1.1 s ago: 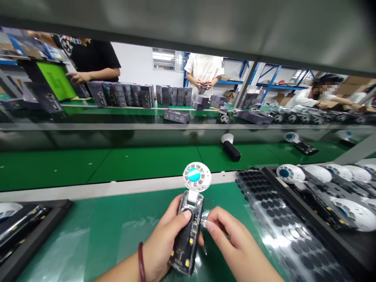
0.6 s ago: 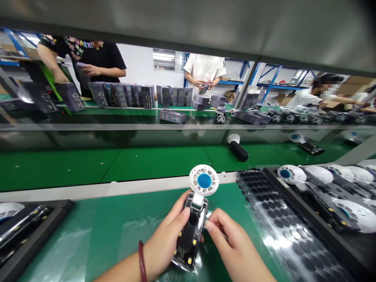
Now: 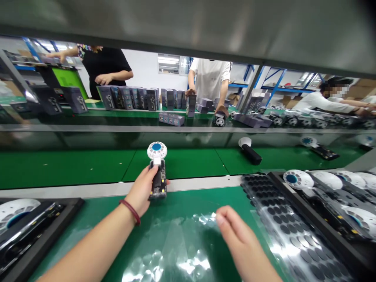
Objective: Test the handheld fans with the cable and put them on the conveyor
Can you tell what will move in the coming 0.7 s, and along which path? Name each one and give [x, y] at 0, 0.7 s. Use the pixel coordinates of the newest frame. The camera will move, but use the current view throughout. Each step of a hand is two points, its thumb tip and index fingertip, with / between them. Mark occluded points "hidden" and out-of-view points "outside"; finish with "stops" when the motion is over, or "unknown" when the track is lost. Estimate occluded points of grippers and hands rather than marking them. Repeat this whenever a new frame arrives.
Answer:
handheld fan with white head and black handle: [157, 171] [161, 157]
white charging cable: [217, 216] [193, 243]
left hand: [162, 167]/[166, 168] [178, 227]/[184, 207]
right hand: [217, 217]/[217, 228] [194, 240]/[192, 243]

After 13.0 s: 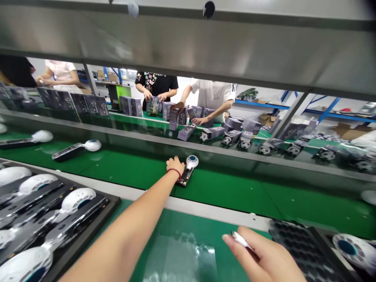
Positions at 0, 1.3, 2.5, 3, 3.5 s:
handheld fan with white head and black handle: [187, 170] [209, 184] stops
handheld fan with white head and black handle: [76, 149] [76, 149] hidden [127, 154] outside
left hand: [186, 160]/[183, 155] outside unknown

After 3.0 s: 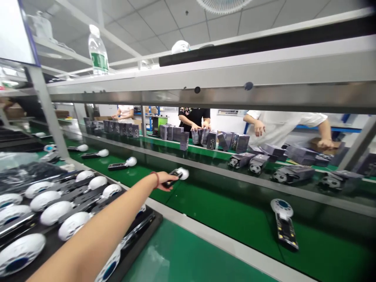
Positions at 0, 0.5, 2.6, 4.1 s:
handheld fan with white head and black handle: [175, 176] outside outside outside
left hand: [177, 179]/[177, 182] outside outside outside

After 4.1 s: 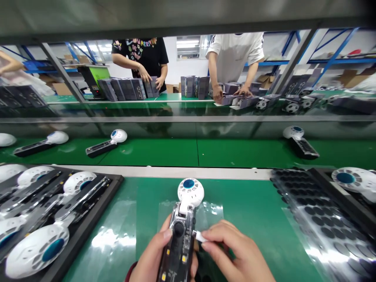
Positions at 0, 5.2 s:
handheld fan with white head and black handle: [183, 230] [255, 149]
handheld fan with white head and black handle: [107, 143] [182, 137]
left hand: [172, 222]/[186, 212] [185, 143]/[183, 142]

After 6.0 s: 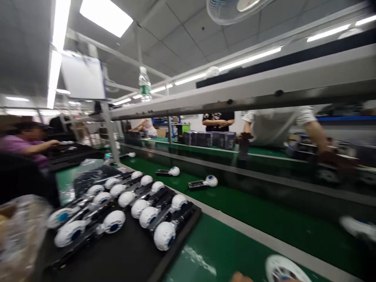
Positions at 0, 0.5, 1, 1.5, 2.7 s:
handheld fan with white head and black handle: [265, 233] [267, 281] [257, 270] [256, 269] [257, 277]
white charging cable: hidden [294, 270] outside outside outside

